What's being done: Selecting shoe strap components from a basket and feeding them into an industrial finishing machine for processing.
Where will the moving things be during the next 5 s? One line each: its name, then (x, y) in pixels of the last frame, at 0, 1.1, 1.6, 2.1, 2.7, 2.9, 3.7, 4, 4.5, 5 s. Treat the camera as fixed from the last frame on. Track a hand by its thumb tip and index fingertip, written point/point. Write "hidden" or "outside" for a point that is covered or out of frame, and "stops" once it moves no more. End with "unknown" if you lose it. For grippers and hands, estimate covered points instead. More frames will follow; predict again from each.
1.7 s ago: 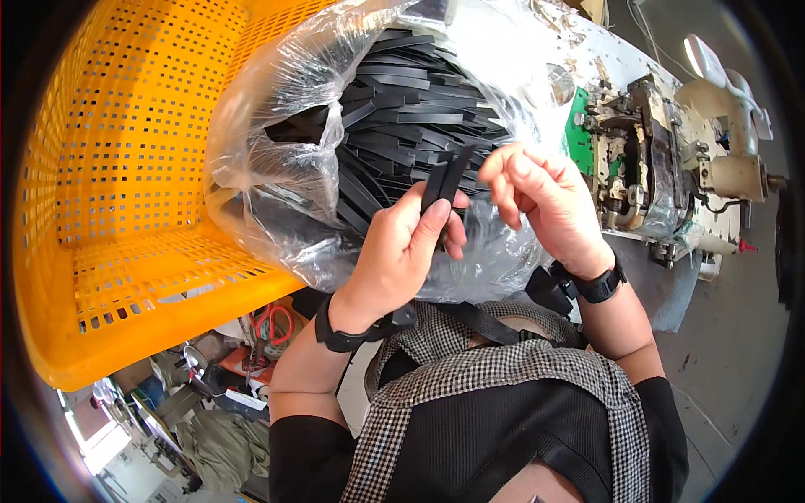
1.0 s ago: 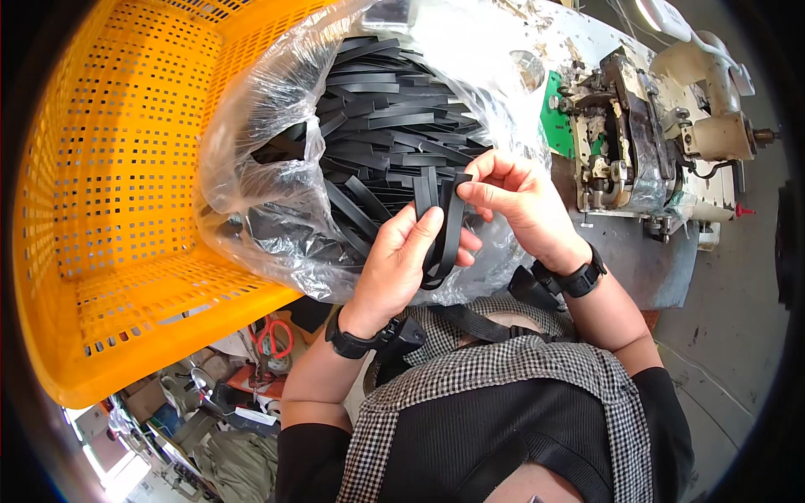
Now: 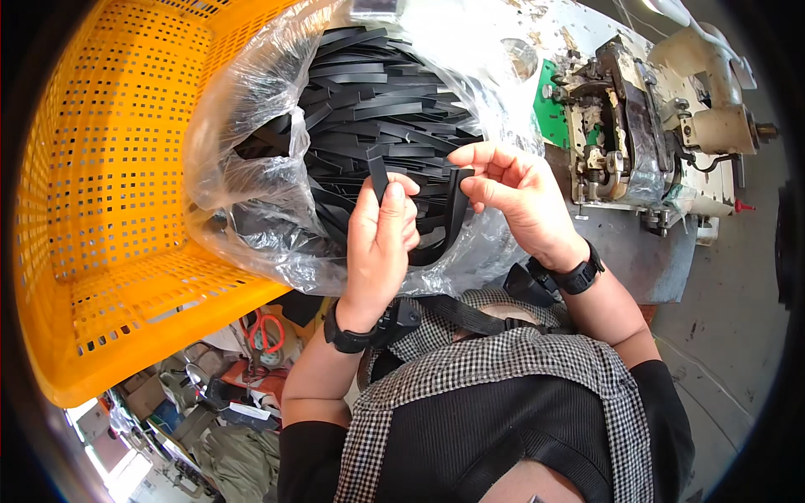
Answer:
bundle of black straps: (428, 245) (452, 244) (304, 352) (275, 421) (376, 212) (406, 199) (402, 166) (411, 178) stops
left hand: (396, 186)/(423, 179) (487, 251)/(486, 221) (231, 426)/(277, 427) (189, 436)/(209, 459) (369, 217)/(368, 193) (390, 217)/(401, 172) (417, 172)/(424, 166) (431, 180)/(440, 178) (421, 172)/(433, 184) (425, 182)/(435, 191)
right hand: (467, 183)/(457, 163) (483, 235)/(474, 218) (432, 207)/(422, 178) (389, 191)/(393, 174) (410, 190)/(420, 189) (422, 183)/(435, 191) (456, 134)/(441, 149) (446, 166)/(442, 149) (445, 180)/(452, 174) (444, 187)/(448, 177)

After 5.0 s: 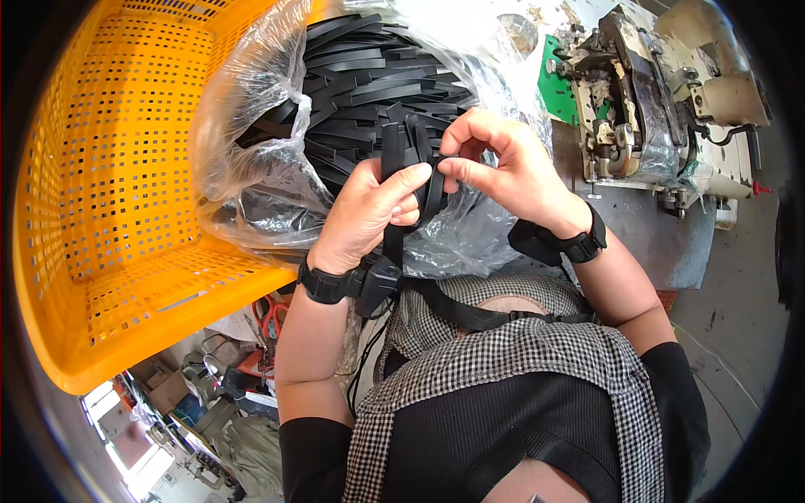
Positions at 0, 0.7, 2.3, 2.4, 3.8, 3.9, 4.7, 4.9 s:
bundle of black straps: (409, 163) (411, 162) (425, 175) (424, 176) (581, 256) (585, 257) (687, 309) (693, 309)
left hand: (424, 162)/(435, 171) (428, 160)/(433, 177) (445, 179)/(452, 179) (447, 179)/(455, 180) (627, 267)/(617, 263) (629, 274)/(618, 266) (698, 321)/(676, 316) (698, 323)/(667, 320)
right hand: (444, 167)/(448, 156) (457, 172)/(461, 163) (489, 184)/(478, 174) (488, 183)/(477, 171) (623, 262)/(645, 232) (621, 266)/(640, 240) (716, 305)/(734, 306) (722, 305)/(736, 311)

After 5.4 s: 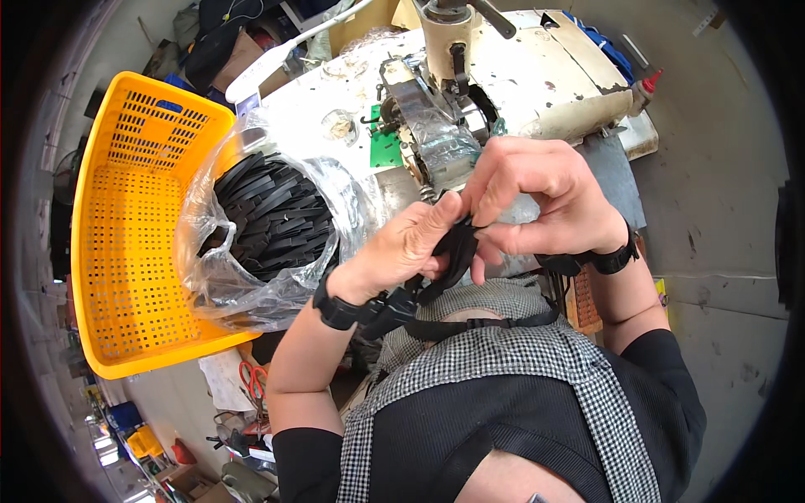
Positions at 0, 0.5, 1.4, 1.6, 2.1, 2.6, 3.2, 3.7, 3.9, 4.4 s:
bundle of black straps: (455, 249) (441, 220) (445, 253) (401, 230) (391, 217) (388, 218) (395, 281) (289, 298) (319, 292) (313, 316)
left hand: (447, 187)/(486, 253) (482, 234)/(469, 223) (479, 253)/(478, 267) (402, 189)/(428, 214) (368, 185)/(401, 180) (379, 193)/(409, 198) (402, 262)/(420, 278) (304, 291)/(304, 279) (324, 291)/(312, 280) (320, 308)/(320, 303)
right hand: (488, 232)/(499, 222) (447, 237)/(448, 178) (426, 222)/(428, 217) (434, 208)/(421, 149) (412, 246)/(410, 223) (407, 266)/(396, 245) (403, 277)/(352, 236) (325, 242)/(319, 235) (333, 251)/(329, 243) (320, 268)/(317, 259)

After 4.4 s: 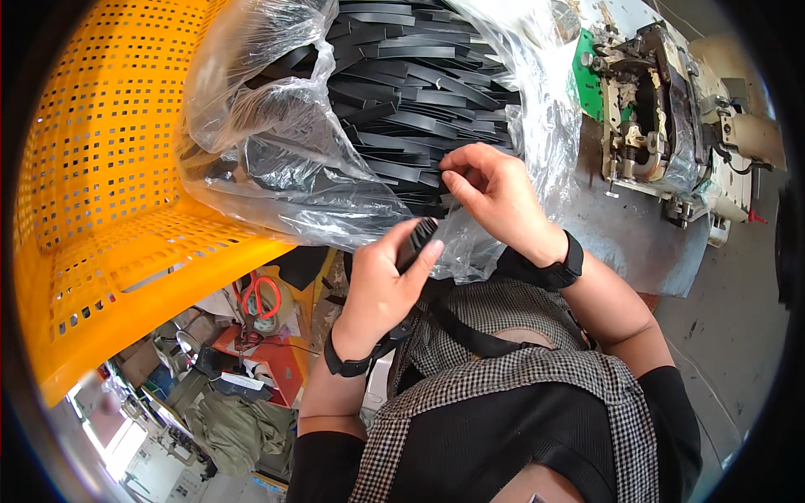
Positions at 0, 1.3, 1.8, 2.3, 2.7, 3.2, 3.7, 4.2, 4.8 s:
bundle of black straps: (413, 248) (383, 204) (421, 195) (528, 217) (565, 217) (598, 223) (597, 213) (592, 212) (586, 214)
left hand: (437, 245)/(427, 231) (400, 189)/(384, 164) (428, 197)/(428, 153) (555, 226)/(545, 201) (590, 215)/(574, 209) (615, 210)/(611, 217) (610, 205)/(601, 209) (604, 202)/(600, 214) (600, 198)/(592, 212)
right hand: (449, 180)/(449, 164) (437, 188)/(435, 163) (472, 180)/(469, 163) (588, 203)/(579, 207) (618, 223)/(612, 210) (635, 214)/(632, 207) (632, 210)/(627, 196) (626, 207)/(620, 194) (625, 206)/(621, 197)

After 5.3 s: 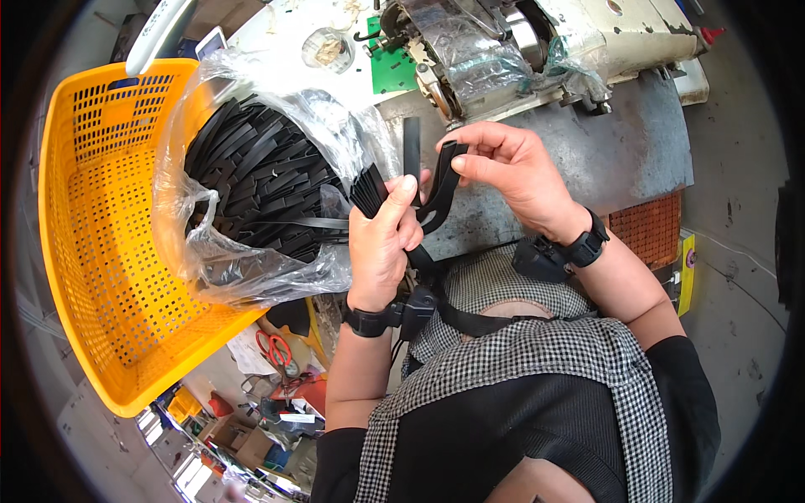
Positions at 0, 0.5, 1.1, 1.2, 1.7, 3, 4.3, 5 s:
bundle of black straps: (402, 214) (425, 230) (481, 262) (499, 264) (489, 236) (509, 237) (530, 167) (518, 132)
left hand: (402, 179)/(416, 180) (405, 204)/(420, 202) (469, 270)/(510, 222) (488, 276)/(545, 217) (408, 140)/(520, 179) (544, 234)/(549, 228) (558, 97)/(568, 131) (449, 112)/(450, 36)
right hand: (458, 162)/(443, 140) (487, 210)/(470, 199) (543, 275)/(516, 247) (554, 255)/(526, 201) (544, 189)/(518, 147) (552, 223)/(522, 139) (516, 230)/(499, 222) (516, 175)/(528, 199)

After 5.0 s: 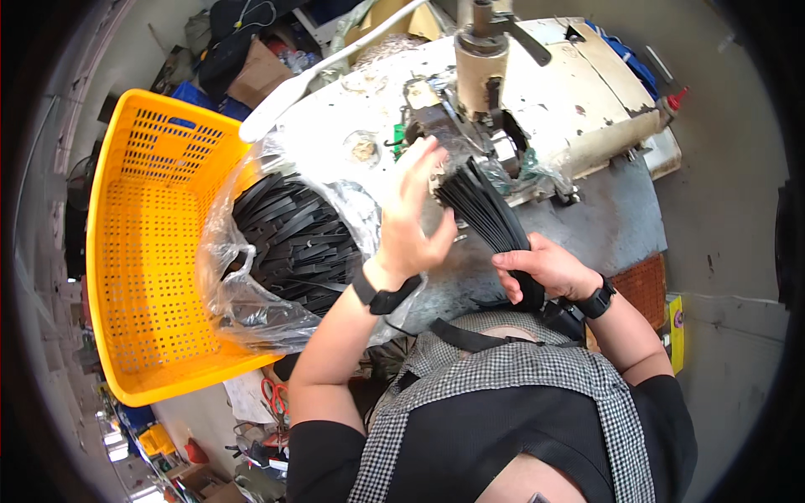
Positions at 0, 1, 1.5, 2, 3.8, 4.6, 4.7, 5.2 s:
bundle of black straps: (497, 226) (512, 233) (513, 233) (516, 231) (522, 220) stops
left hand: (448, 212)/(450, 159) (476, 200)/(488, 181) (479, 194)/(491, 178) (474, 192)/(495, 176) (479, 189)/(492, 175) stops
right hand: (494, 257)/(503, 275) (500, 254)/(511, 271) (500, 248)/(507, 266) (503, 248)/(510, 266) (508, 238)/(510, 255) (508, 240)/(511, 257) (510, 238)/(513, 258) (512, 238)/(517, 260)

